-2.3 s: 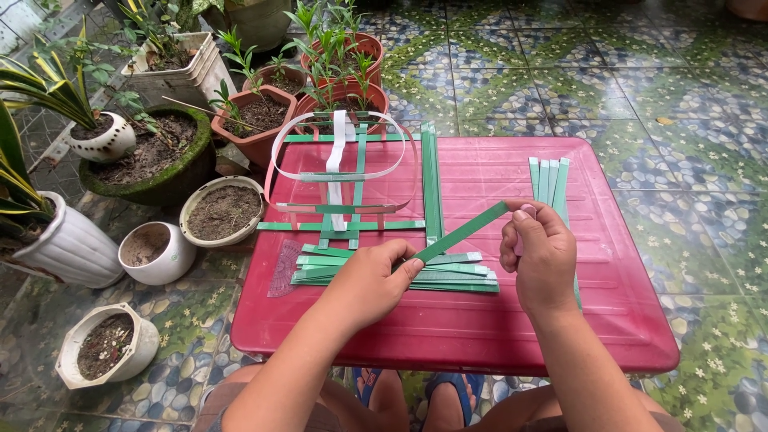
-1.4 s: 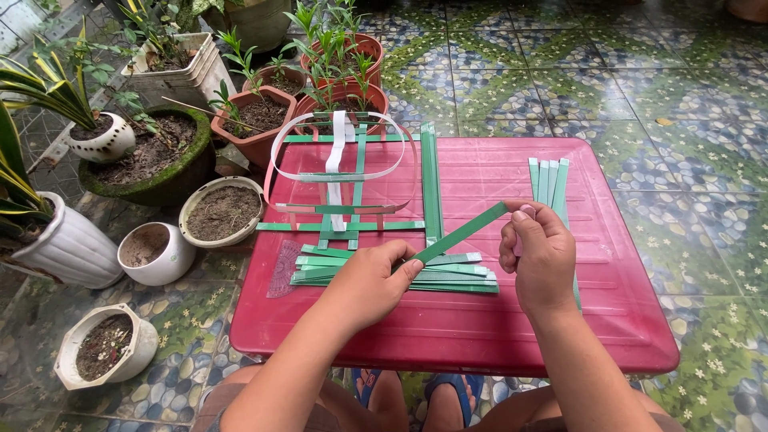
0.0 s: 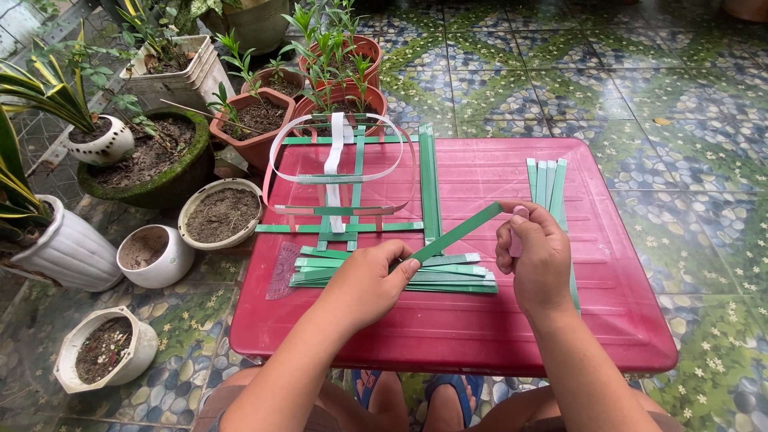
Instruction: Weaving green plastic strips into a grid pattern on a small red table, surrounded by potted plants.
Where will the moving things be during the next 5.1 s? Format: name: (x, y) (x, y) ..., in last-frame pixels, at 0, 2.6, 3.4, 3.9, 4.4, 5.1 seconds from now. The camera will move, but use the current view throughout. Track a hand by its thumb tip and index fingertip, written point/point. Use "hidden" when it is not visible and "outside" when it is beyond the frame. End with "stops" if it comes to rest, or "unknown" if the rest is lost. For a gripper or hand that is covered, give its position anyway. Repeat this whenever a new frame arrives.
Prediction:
green plastic strip: (445, 240) (395, 206) (399, 207) (402, 210) (439, 222) (441, 226)
small pink sandpaper piece: (516, 234) (400, 229) (401, 231) (405, 236) (439, 252) (439, 253)
left hand: (409, 264)/(416, 268) (405, 250)/(391, 254) (407, 252)/(397, 251) (411, 255)/(400, 254) (440, 271)/(430, 265) (444, 271)/(432, 269)
right hand: (516, 221)/(503, 206) (488, 233)/(491, 188) (523, 196)/(485, 198) (483, 208)/(478, 185) (466, 241)/(458, 220) (457, 248)/(440, 233)

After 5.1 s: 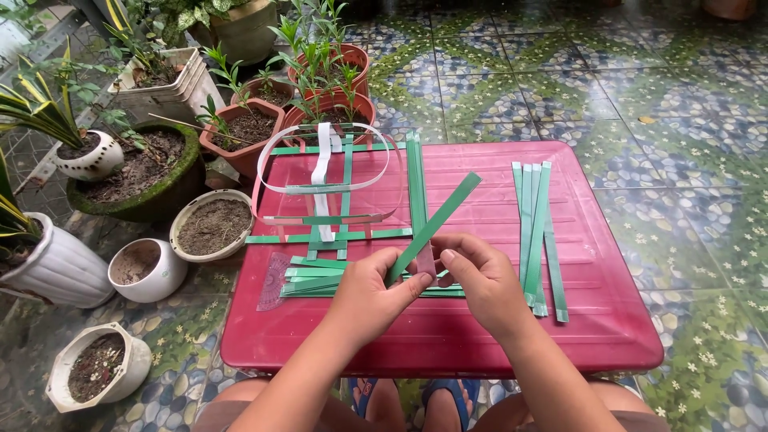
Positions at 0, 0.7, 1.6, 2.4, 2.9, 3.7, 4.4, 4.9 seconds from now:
green plastic strip: (426, 234) (424, 220) (444, 232) (440, 257) (439, 249) (444, 261) (451, 237) (450, 245)
small pink sandpaper piece: (425, 260) (431, 249) (416, 260) (449, 237) hidden hidden hidden hidden
left hand: (430, 278)/(419, 276) (392, 254)/(413, 252) (405, 272)/(413, 297) (408, 281)/(412, 309) (408, 280)/(411, 305) (408, 285)/(412, 312) (406, 276)/(412, 303) (410, 279)/(413, 306)
right hand: (442, 254)/(426, 240) (436, 260)/(423, 251) (420, 262)/(414, 271) (451, 232)/(460, 254) (460, 231)/(454, 235) (478, 221)/(472, 231) (423, 247)/(415, 265) (425, 251)/(419, 274)

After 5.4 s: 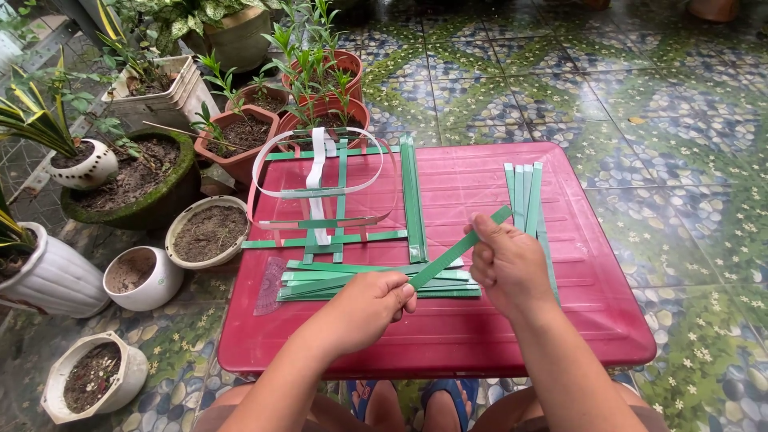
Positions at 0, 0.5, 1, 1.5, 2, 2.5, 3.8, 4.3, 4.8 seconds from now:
green plastic strip: (442, 262) (442, 246) (441, 263) (431, 234) (448, 245) (441, 258) (441, 259) (443, 245) (440, 261)
left hand: (405, 285)/(409, 313) (400, 284)/(405, 308) (404, 288)/(408, 315) (394, 264)/(410, 290) (406, 278)/(409, 301) (404, 282)/(407, 305) (403, 282)/(406, 306) (400, 276)/(402, 299) (400, 282)/(403, 306)
right hand: (480, 209)/(486, 237) (407, 267)/(407, 286) (486, 208)/(494, 234) (441, 241)/(425, 236) (423, 249)/(425, 270) (488, 207)/(487, 229) (502, 202)/(496, 220) (412, 254)/(422, 279) (492, 207)/(500, 231)

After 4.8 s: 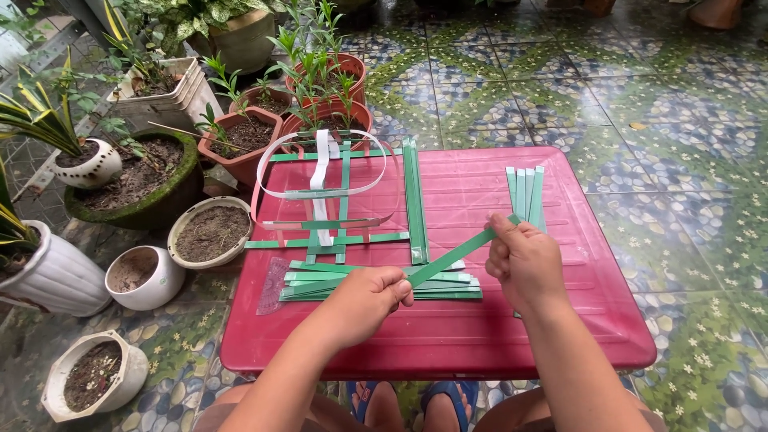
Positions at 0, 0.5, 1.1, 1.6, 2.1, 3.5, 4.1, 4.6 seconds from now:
green plastic strip: (443, 263) (446, 249) (442, 261) (424, 255) (430, 253) (450, 240) (448, 253) (446, 238)
small pink sandpaper piece: hidden hidden hidden (477, 228) (455, 253) (418, 257) hidden hidden
left hand: (403, 283)/(406, 307) (406, 278)/(409, 301) (401, 283)/(408, 306) (411, 279)/(421, 289) (422, 278)/(417, 256) (409, 273)/(414, 283) (406, 278)/(409, 291) (398, 274)/(403, 284)
right hand: (495, 210)/(502, 233) (412, 258)/(419, 287) (491, 214)/(504, 238) (464, 234)/(456, 232) (443, 264)/(442, 275) (423, 259)/(426, 278) (499, 208)/(506, 231) (433, 244)/(437, 268)

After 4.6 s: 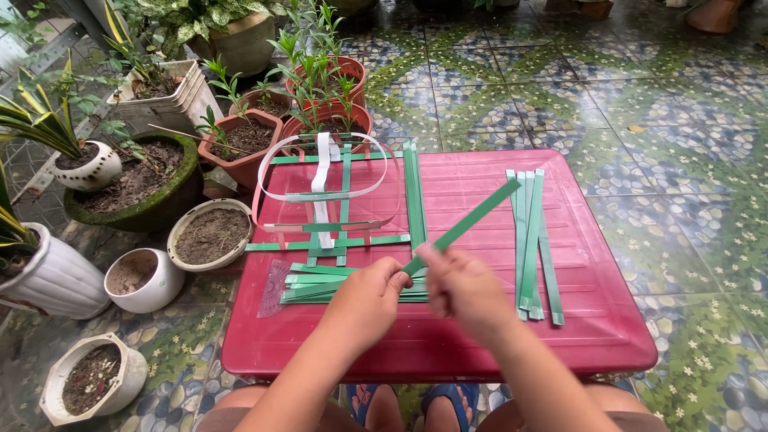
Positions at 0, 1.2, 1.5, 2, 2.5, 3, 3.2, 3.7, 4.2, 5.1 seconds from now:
green plastic strip: (446, 239) (434, 244) (451, 245) (445, 255) (437, 249) (441, 255) (442, 255) (434, 252) (452, 246) (439, 247)
small pink sandpaper piece: hidden hidden hidden hidden hidden hidden hidden (479, 246) (425, 253) hidden
left hand: (399, 275)/(404, 285) (397, 275)/(401, 286) (402, 278)/(403, 288) (401, 280)/(402, 289) (399, 276)/(404, 283) (401, 280)/(403, 288) (398, 280)/(401, 290) (403, 287)/(405, 293) (410, 282)/(411, 311) (403, 283)/(405, 310)
right hand: (434, 244)/(438, 269) (455, 226)/(460, 255) (428, 243)/(439, 272) (493, 212)/(504, 229) (445, 236)/(450, 259) (468, 223)/(478, 242) (486, 216)/(499, 235) (474, 221)/(470, 235) (429, 251)/(435, 269) (478, 223)/(475, 240)

